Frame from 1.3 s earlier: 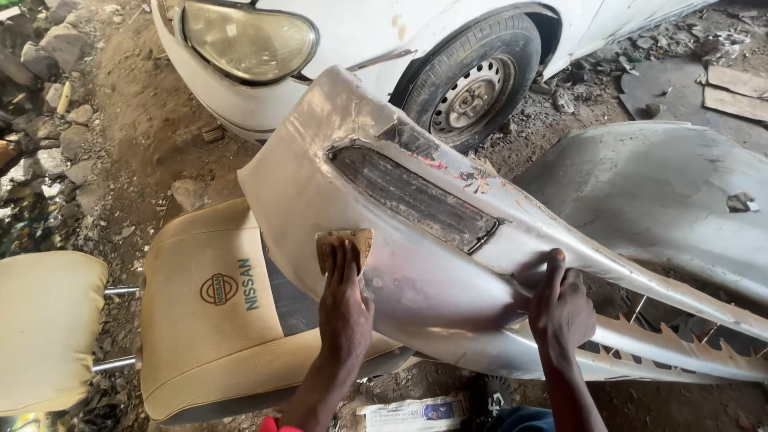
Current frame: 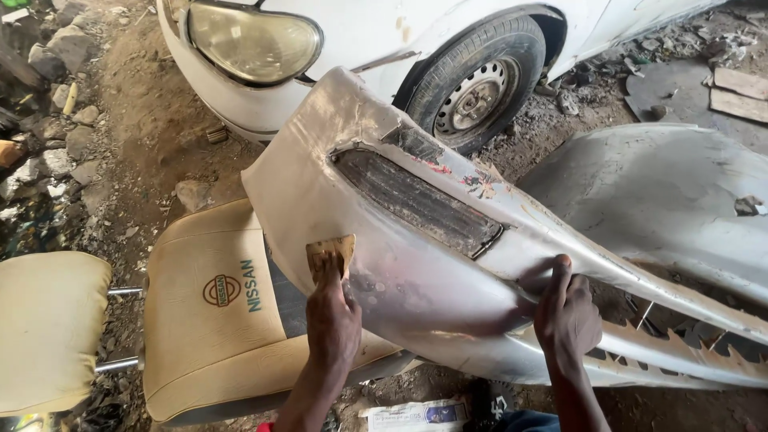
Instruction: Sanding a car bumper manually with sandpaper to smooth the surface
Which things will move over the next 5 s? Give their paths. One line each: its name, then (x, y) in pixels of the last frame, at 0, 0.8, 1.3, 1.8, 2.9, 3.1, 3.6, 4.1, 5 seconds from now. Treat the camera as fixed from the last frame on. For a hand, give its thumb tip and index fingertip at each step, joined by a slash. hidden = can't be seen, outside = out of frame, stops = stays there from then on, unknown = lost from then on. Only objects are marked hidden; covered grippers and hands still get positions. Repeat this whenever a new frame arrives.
brown sandpaper piece: (330, 257) (319, 248) (323, 247) (326, 252) (301, 240) (301, 245) (306, 246) (309, 242) (303, 238)
left hand: (340, 287)/(334, 248) (333, 271)/(326, 241) (338, 269)/(333, 242) (335, 276)/(331, 246) (315, 253)/(312, 242) (316, 262)/(312, 241) (322, 262)/(319, 252) (327, 259)/(314, 239) (315, 253)/(310, 242)

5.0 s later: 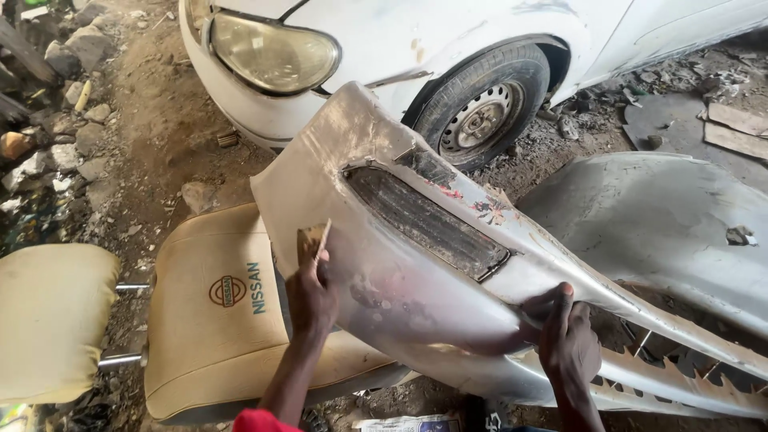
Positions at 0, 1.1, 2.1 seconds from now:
brown sandpaper piece: (313, 244) (346, 259) (342, 252)
left hand: (324, 258)/(319, 248) (355, 289)/(352, 256) (356, 278)/(348, 251)

